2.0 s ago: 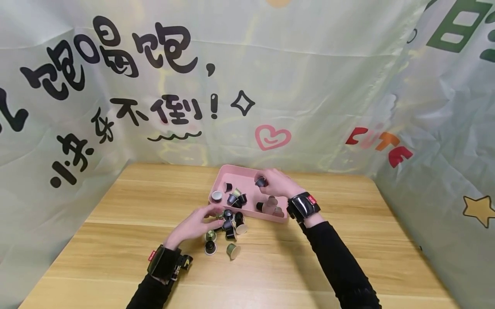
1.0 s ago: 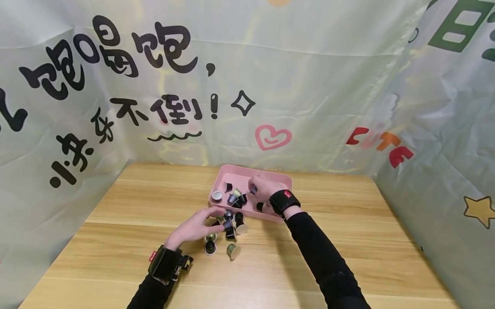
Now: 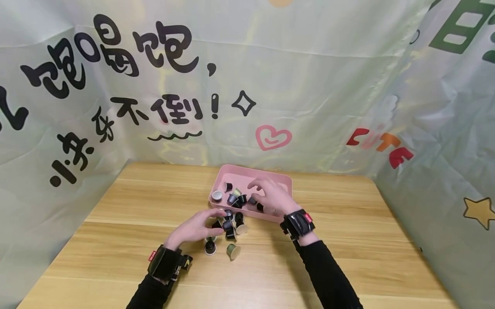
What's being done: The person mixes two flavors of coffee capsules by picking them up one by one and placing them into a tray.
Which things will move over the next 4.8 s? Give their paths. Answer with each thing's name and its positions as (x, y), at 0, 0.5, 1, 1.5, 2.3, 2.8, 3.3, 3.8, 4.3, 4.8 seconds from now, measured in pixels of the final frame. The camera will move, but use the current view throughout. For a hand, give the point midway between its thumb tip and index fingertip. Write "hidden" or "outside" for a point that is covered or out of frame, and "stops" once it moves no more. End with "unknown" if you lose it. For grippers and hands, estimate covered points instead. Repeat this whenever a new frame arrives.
black coffee capsule: (217, 225) (217, 225) (217, 225) (217, 225) (216, 226) (215, 223) (215, 217) (217, 209) (221, 196) (228, 185)
left hand: (228, 224) (227, 226) (224, 225) (224, 227) (224, 230) (223, 227) (223, 220) (225, 213) (231, 200) (237, 188)
right hand: (254, 192) (264, 202) (266, 206) stops

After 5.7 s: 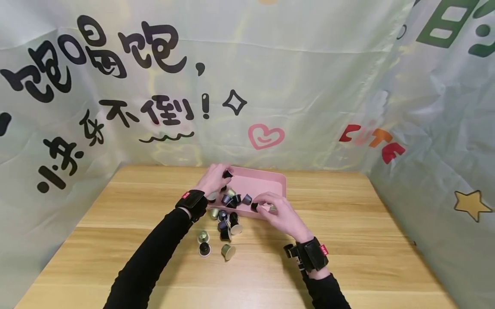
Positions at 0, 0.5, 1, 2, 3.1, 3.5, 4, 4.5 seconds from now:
left hand: (236, 175) (238, 183) (236, 185) (226, 201) (216, 239) (215, 239) stops

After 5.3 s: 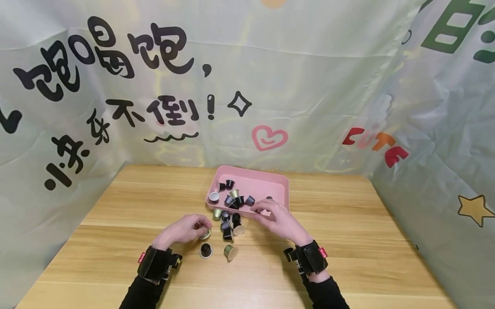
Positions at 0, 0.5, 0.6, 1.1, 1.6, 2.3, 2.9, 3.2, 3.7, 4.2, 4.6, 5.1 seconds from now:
green-gold coffee capsule: (205, 233) (204, 232) (204, 231) (205, 225) (211, 214) (218, 196) (223, 192) stops
left hand: (212, 233) (210, 228) (210, 227) (211, 222) (215, 211) (224, 193) (218, 192) (213, 200) unknown
right hand: (257, 215) (257, 215) (257, 215) (256, 215) (256, 215) (256, 216) (253, 218) (246, 225) (239, 232) stops

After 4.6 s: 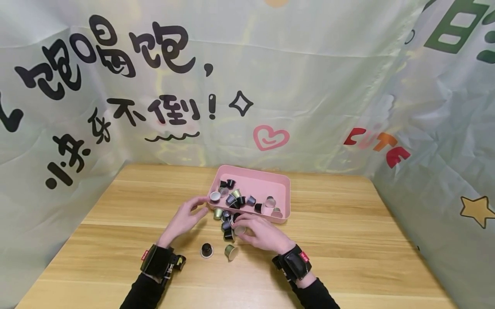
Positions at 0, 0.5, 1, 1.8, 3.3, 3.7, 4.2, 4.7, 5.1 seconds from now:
dark coffee capsule with foil lid: (241, 230) (241, 230) (245, 232) (248, 232) (250, 225) (253, 218) (258, 204) (261, 187) (260, 180)
left hand: (211, 206) (211, 205) (210, 205) (210, 206) (212, 209) (213, 211) (212, 212) stops
right hand: (239, 234) (241, 235) (244, 237) (247, 240) (248, 231) (250, 224) (256, 207) (259, 191) (258, 182)

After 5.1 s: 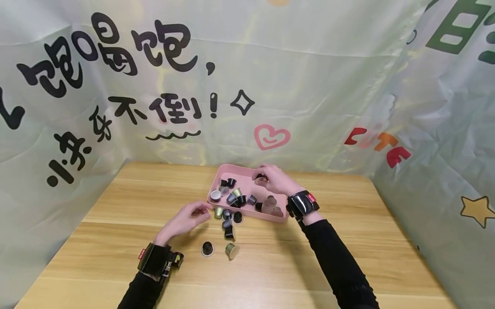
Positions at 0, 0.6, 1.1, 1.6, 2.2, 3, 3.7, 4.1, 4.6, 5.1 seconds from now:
dark coffee capsule with foil lid: (261, 179) (258, 185) (258, 190) stops
left hand: (214, 214) (214, 223) (214, 223) (214, 225) (215, 248) (214, 254) (213, 254) (214, 254) (216, 251) (216, 245)
right hand: (259, 181) (259, 190) (262, 194) (261, 196) (261, 192) (268, 204) stops

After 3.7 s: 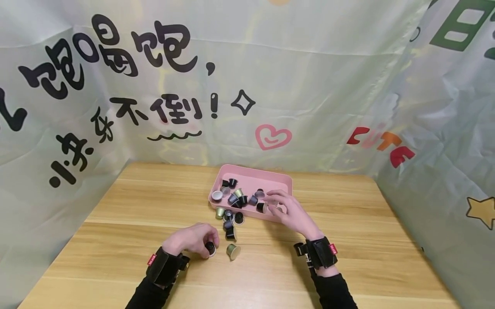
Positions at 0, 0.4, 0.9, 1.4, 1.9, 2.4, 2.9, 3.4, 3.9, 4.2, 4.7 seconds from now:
black coffee capsule with silver rim: (210, 248) (211, 248) (211, 245) (210, 239) (210, 237) (212, 231) (215, 223) (222, 213) (228, 199) (231, 192) (235, 188)
left hand: (214, 255) (214, 255) (216, 251) (217, 246) (216, 244) (220, 237) (222, 227) (231, 217) (235, 202) (238, 193) (242, 189)

